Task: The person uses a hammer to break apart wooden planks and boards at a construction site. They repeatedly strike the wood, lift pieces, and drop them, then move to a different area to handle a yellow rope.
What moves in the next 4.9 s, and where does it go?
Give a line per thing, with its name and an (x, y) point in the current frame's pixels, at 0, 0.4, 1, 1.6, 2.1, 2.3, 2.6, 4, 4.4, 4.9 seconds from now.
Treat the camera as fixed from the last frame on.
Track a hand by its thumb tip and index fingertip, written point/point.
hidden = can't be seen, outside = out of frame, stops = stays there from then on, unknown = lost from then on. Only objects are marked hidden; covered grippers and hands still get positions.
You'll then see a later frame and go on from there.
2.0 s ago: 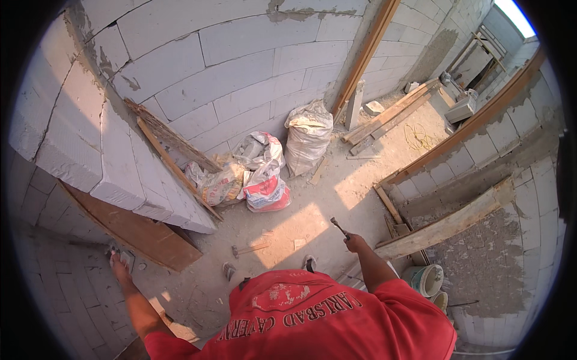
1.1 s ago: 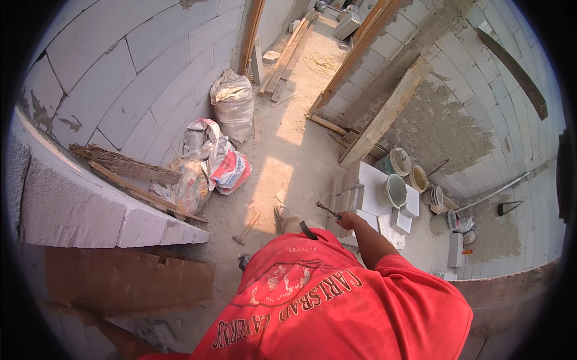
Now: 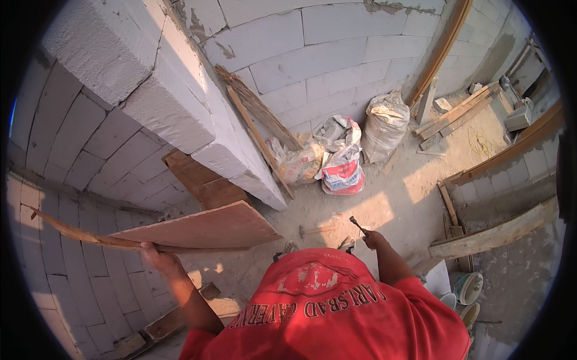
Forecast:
long-handled metal pincers: (360, 227) (368, 236) (338, 194) (361, 183) (315, 220) (265, 238) (243, 239) (224, 185) (164, 256) (236, 260)
tall plywood panel with batten: (198, 230) (205, 237) (155, 292) (202, 347) (136, 332) (120, 322) (128, 310) (132, 320) stops
bunch of short plywood boards: (206, 184) (206, 184) (206, 184) (206, 184) (206, 184) (206, 184) (206, 184) (213, 185) (196, 291) (200, 304)
left hand: (141, 245)/(147, 229) (150, 245)/(156, 232) (156, 324)/(155, 328) outside outside (117, 353)/(122, 354) (121, 338)/(131, 343) (206, 218)/(198, 222) (200, 300)/(200, 312) (274, 286)/(280, 288)
right hand: (363, 238)/(362, 229) (372, 245)/(371, 239) (350, 200)/(349, 198) (377, 191)/(372, 186) (334, 222)/(330, 218) (280, 238)/(277, 232) (259, 240)/(256, 232) (223, 189)/(229, 179) (179, 265)/(176, 257) (247, 257)/(250, 254)

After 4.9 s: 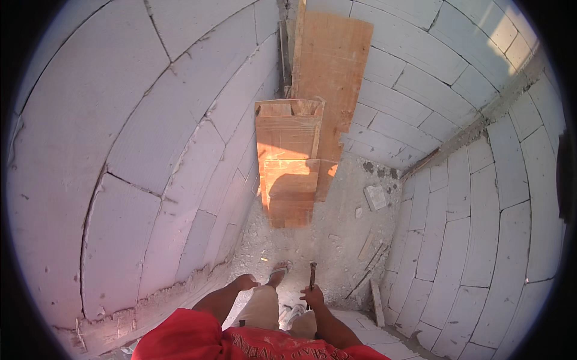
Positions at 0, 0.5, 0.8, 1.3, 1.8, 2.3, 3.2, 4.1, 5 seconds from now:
long-handled metal pincers: (312, 278) (338, 265) (329, 294) (254, 358) (192, 354) (199, 338) (142, 320) stops
left hand: (260, 286)/(254, 282) (253, 344)/(256, 339) outside outside outside outside outside outside outside
right hand: (307, 287)/(307, 288) (341, 272)/(342, 275) (328, 301)/(331, 302) outside/(264, 355) (201, 359)/(204, 357) (207, 340)/(208, 336) (152, 342)/(154, 333) (148, 337)/(149, 337) (136, 331)/(136, 330)

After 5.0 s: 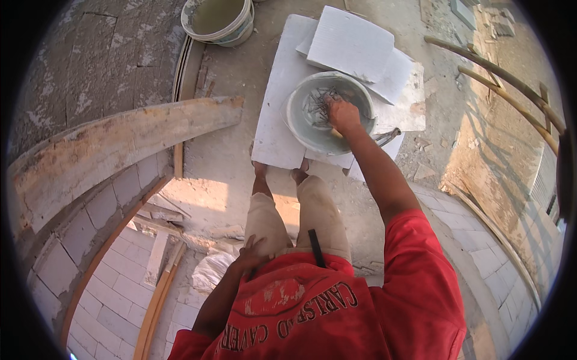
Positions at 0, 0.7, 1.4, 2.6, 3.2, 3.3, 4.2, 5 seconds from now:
few metal nails: (330, 99) (357, 108) (364, 101) (384, 115) hidden hidden hidden hidden
left hand: (274, 257)/(263, 238) (268, 258)/(259, 237) (267, 257)/(258, 236) (266, 254)/(258, 234) (118, 201)/(115, 198) (88, 195)/(85, 189) (85, 171)/(79, 165) (114, 167)/(111, 167)
right hand: (335, 105)/(328, 97) (353, 106)/(354, 103) (357, 100)/(359, 96) (379, 111)/(380, 110) (345, 210)/(345, 211) (335, 198)/(335, 198) (317, 185)/(320, 182) (322, 267)/(320, 259)

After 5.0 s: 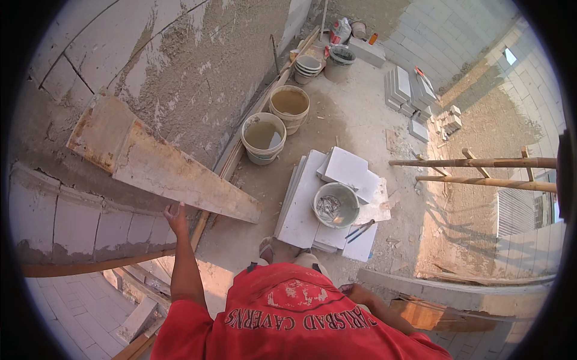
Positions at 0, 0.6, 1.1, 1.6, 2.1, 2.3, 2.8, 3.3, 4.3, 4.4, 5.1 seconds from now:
left hand: (181, 202)/(171, 203) (226, 235)/(226, 236) (278, 241)/(277, 241) (284, 219)/(281, 219) (292, 241)/(288, 242) (304, 238)/(301, 238) (301, 235)/(299, 235) (311, 229)/(305, 226) (298, 248)/(295, 247) (299, 245)/(297, 244) (316, 331)/(315, 328)
right hand: (338, 296)/(335, 294) (332, 312)/(330, 307) (357, 317)/(362, 295) (358, 320)/(371, 294) (351, 329)/(364, 305) (352, 333)/(362, 308) (366, 329)/(377, 306) (341, 334)/(374, 310) (243, 335)/(269, 341) (242, 337)/(268, 342) outside

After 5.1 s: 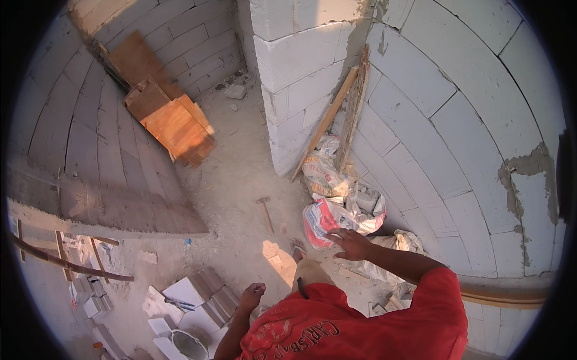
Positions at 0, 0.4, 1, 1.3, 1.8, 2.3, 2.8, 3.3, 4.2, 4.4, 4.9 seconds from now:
narrow wooden batten: (328, 119) (333, 121) (347, 137) (351, 144) (335, 130) (331, 123) (330, 126) (327, 121) (327, 121) (327, 121) hidden
left hand: (263, 289)/(262, 287) (247, 296)/(247, 297) (264, 272)/(265, 273) (264, 287)/(265, 289) (252, 276)/(253, 278) (257, 312)/(257, 313) (257, 273)/(257, 273) (255, 298)/(257, 299) (240, 303)/(241, 303) (247, 332)/(250, 331) outside/(282, 359)
right hand: (337, 257)/(329, 235) (335, 105)/(349, 109) (353, 119)/(356, 120) (361, 127)/(362, 130) (331, 117)/(341, 119) (334, 103)/(338, 100) (329, 103)/(336, 105) (325, 133)/(333, 134) (303, 216)/(302, 212) (288, 243)/(284, 239) (222, 315)/(223, 310)

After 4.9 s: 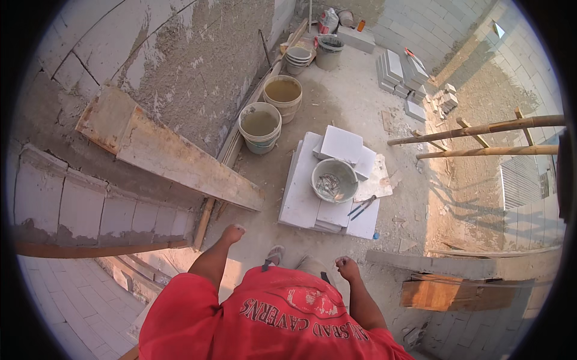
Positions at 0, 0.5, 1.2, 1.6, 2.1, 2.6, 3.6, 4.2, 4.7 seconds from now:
left hand: (245, 232)/(243, 232) (243, 283)/(241, 281) (284, 318)/(275, 308) (292, 357)/(271, 339) outside/(243, 352) outside/(223, 355) (165, 342)/(155, 328) (133, 333)/(125, 317) (126, 327)/(120, 311)
right hand: (337, 261)/(338, 262) (321, 218)/(323, 218) (324, 222)/(327, 222) (299, 214)/(299, 213) (244, 284)/(246, 278) (243, 268)/(242, 264) (192, 251)/(193, 248) (183, 256)/(187, 253) (157, 256)/(163, 253)

